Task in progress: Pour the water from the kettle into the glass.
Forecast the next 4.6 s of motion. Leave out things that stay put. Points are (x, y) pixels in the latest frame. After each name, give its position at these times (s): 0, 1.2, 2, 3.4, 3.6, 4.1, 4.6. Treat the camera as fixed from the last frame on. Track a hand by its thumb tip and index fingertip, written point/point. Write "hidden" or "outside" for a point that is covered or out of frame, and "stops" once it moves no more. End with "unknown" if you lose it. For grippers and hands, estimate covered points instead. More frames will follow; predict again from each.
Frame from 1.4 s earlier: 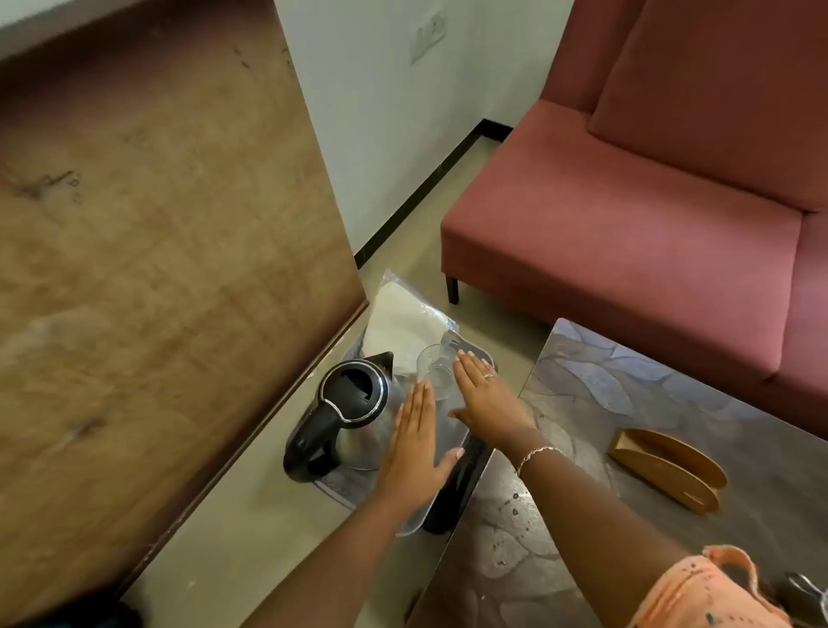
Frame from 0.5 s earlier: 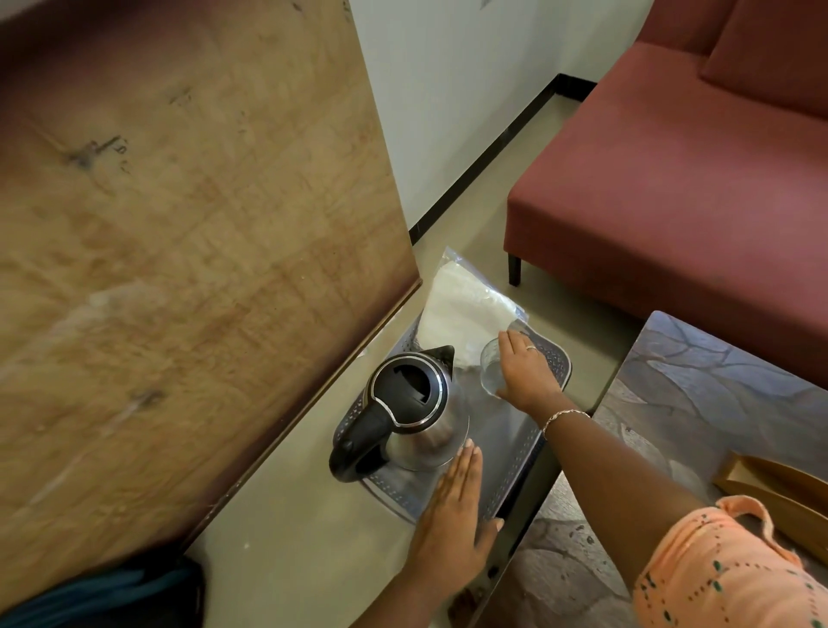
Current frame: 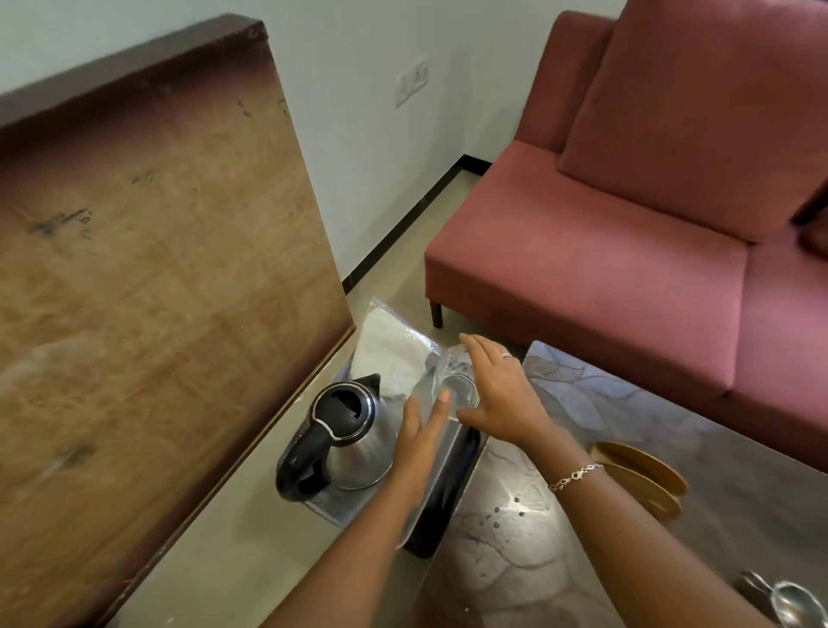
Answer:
clear drinking glass: (457, 379) (604, 490) (652, 515) outside outside outside outside
steel kettle with black handle: (343, 436) (343, 436) (354, 436) (672, 360) (726, 389) outside outside
left hand: (453, 392)/(420, 388) (436, 440)/(388, 398) (340, 475)/(319, 462) (716, 246)/(750, 216) outside unknown
right hand: (451, 410)/(460, 332) (551, 525)/(625, 424) (601, 556)/(676, 458) outside outside outside outside

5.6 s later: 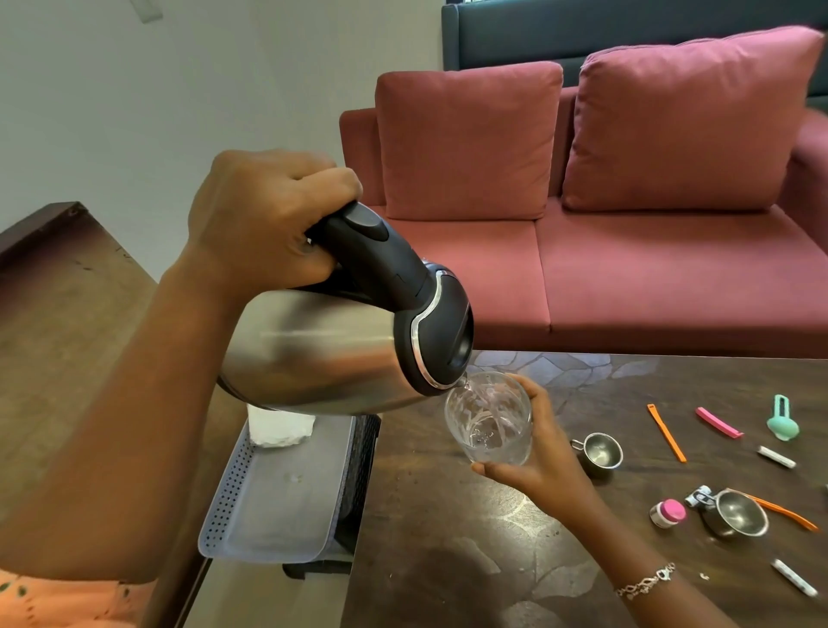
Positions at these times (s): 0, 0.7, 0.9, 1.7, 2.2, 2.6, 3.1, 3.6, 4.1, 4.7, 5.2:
clear drinking glass: (489, 420) (489, 421) (490, 420) (486, 424) (483, 426) (482, 429) (482, 433) (481, 437) (475, 438) (462, 438) (452, 444)
steel kettle with black handle: (349, 330) (352, 329) (353, 327) (339, 323) (334, 319) (329, 316) (323, 312) (318, 310) (313, 305) (295, 308) (282, 316)
left hand: (326, 213)/(337, 208) (331, 209)/(342, 205) (332, 206)/(340, 202) (315, 220)/(330, 201) (318, 217)/(330, 195) (313, 215)/(325, 189) (310, 214)/(325, 181) (305, 215)/(321, 183) (295, 210)/(308, 183) (276, 217)/(288, 189) (258, 227)/(272, 198)
right hand: (467, 467)/(496, 381) (468, 470)/(498, 382) (468, 470)/(497, 382) (467, 472)/(496, 385) (462, 474)/(492, 391) (461, 478)/(491, 390) (459, 479)/(492, 394) (460, 485)/(491, 399) (454, 485)/(485, 400) (441, 485)/(471, 401) (429, 493)/(462, 405)

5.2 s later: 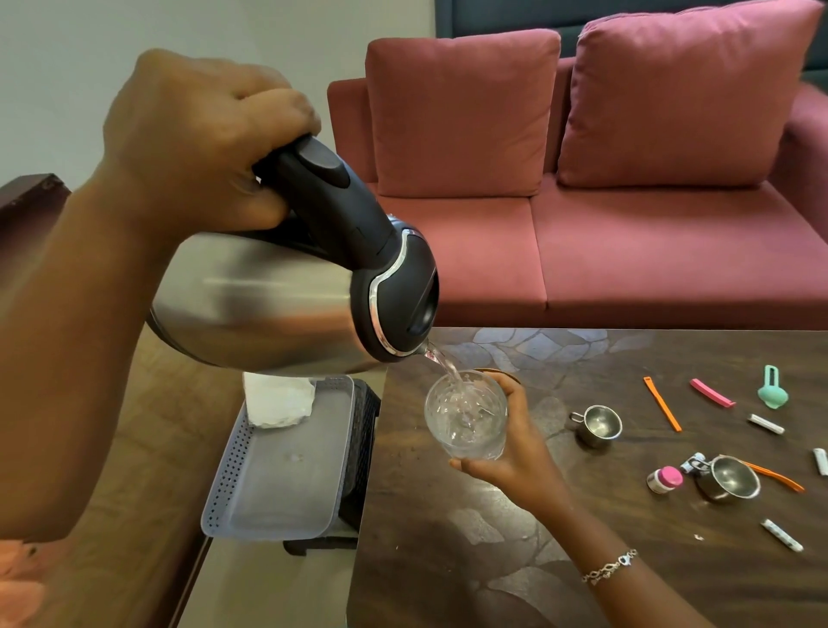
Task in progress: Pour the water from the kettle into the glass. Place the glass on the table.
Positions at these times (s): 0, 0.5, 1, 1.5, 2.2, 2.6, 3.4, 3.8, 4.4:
clear drinking glass: (467, 416) (454, 418) (443, 419) (436, 415) (426, 413) (412, 423) (372, 412) stops
steel kettle with black handle: (296, 284) (278, 281) (263, 276) (253, 277) (274, 344) (250, 383) (254, 435) (249, 447) (251, 461)
left hand: (267, 186)/(284, 153) (251, 186)/(266, 151) (246, 182)/(251, 152) (229, 180)/(237, 147) (188, 239)/(203, 220) (201, 302)/(208, 297) (234, 457)/(223, 440) (237, 469)/(222, 461) (247, 501)/(222, 499)
right hand: (445, 464)/(476, 377) (430, 464)/(463, 380) (418, 464)/(452, 383) (412, 463)/(446, 378) (402, 468)/(433, 379) (388, 482)/(415, 390) (354, 469)/(374, 376) stops

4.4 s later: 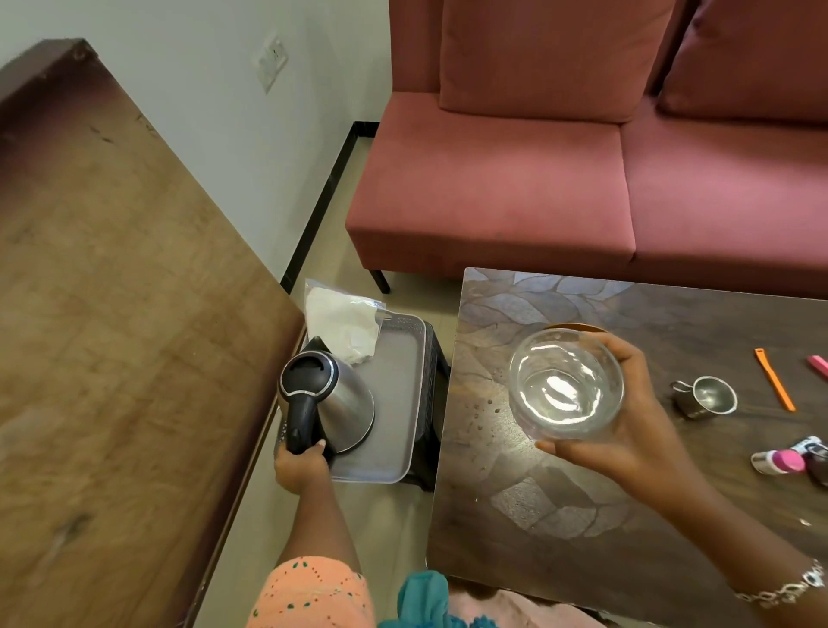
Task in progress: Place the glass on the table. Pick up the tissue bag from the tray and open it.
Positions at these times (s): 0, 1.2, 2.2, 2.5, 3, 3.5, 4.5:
clear drinking glass: (565, 386) (687, 388) (753, 412) (705, 416) (676, 422) (671, 428) (684, 429)
left hand: (328, 443)/(300, 438) (653, 384)/(613, 393) (748, 410)/(713, 413) (694, 394)/(640, 383) (699, 447)/(638, 394) (697, 462)/(640, 403) (588, 427)/(552, 369)
right hand: (538, 454)/(569, 340) (640, 443)/(686, 335) (744, 450)/(732, 351) (700, 449)/(686, 377) (674, 453)/(666, 396) (672, 452)/(664, 398) (602, 406)/(612, 354)

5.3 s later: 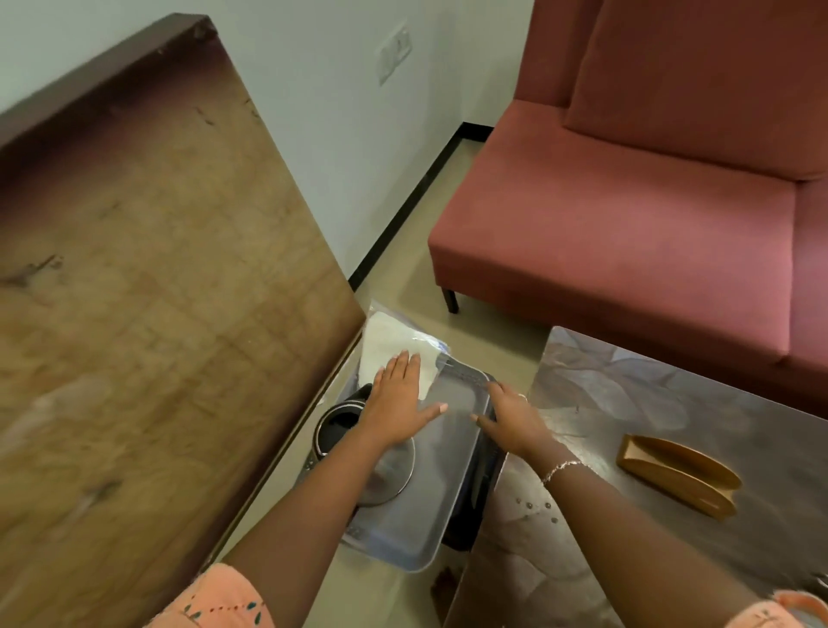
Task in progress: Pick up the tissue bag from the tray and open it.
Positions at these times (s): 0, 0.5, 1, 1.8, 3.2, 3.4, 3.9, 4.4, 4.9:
zip bag of tissues: (399, 344) (399, 344) (394, 361) (578, 492) outside outside outside outside outside
left hand: (441, 394)/(409, 344) (395, 359)/(374, 337) (382, 360)/(361, 343) (609, 452)/(606, 406) outside outside outside outside outside
right hand: (469, 410)/(481, 383) (450, 360)/(461, 344) (418, 340)/(426, 335) (636, 487)/(622, 476) outside outside outside outside outside

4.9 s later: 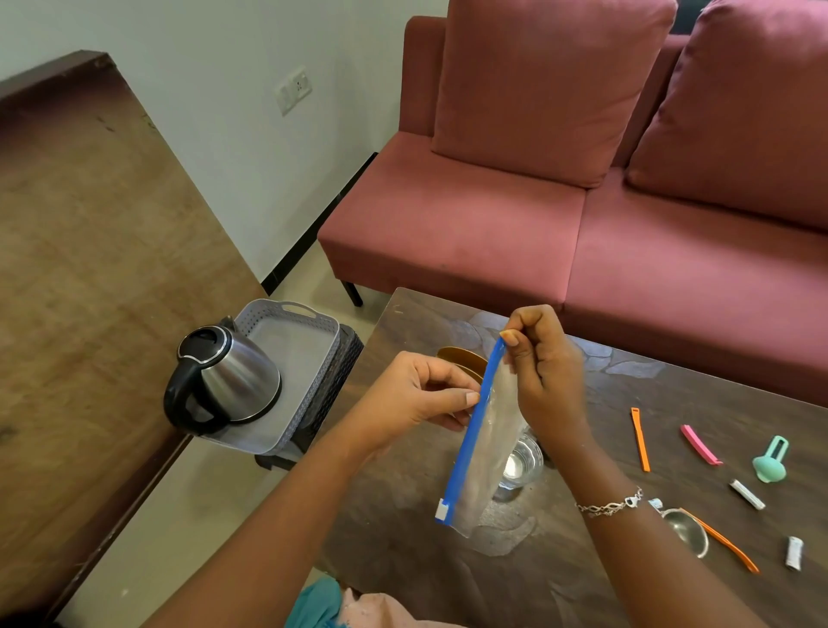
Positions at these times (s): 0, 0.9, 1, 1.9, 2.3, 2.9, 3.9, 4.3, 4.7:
zip bag of tissues: (485, 440) (478, 420) (477, 421) (476, 416) (487, 425) (490, 399) (484, 402) stops
left hand: (475, 395)/(489, 397) (469, 378)/(475, 382) (470, 381)/(477, 385) (445, 385)/(435, 379) (454, 396)/(470, 400) (457, 399)/(484, 359) (452, 407)/(481, 368) stops
right hand: (506, 326)/(503, 335) (485, 383)/(480, 373) (475, 395)/(472, 381) (491, 393)/(489, 392) (504, 391)/(499, 400) (506, 428)/(477, 407) (498, 431)/(476, 412) (494, 431)/(480, 404) (496, 433)/(481, 417)

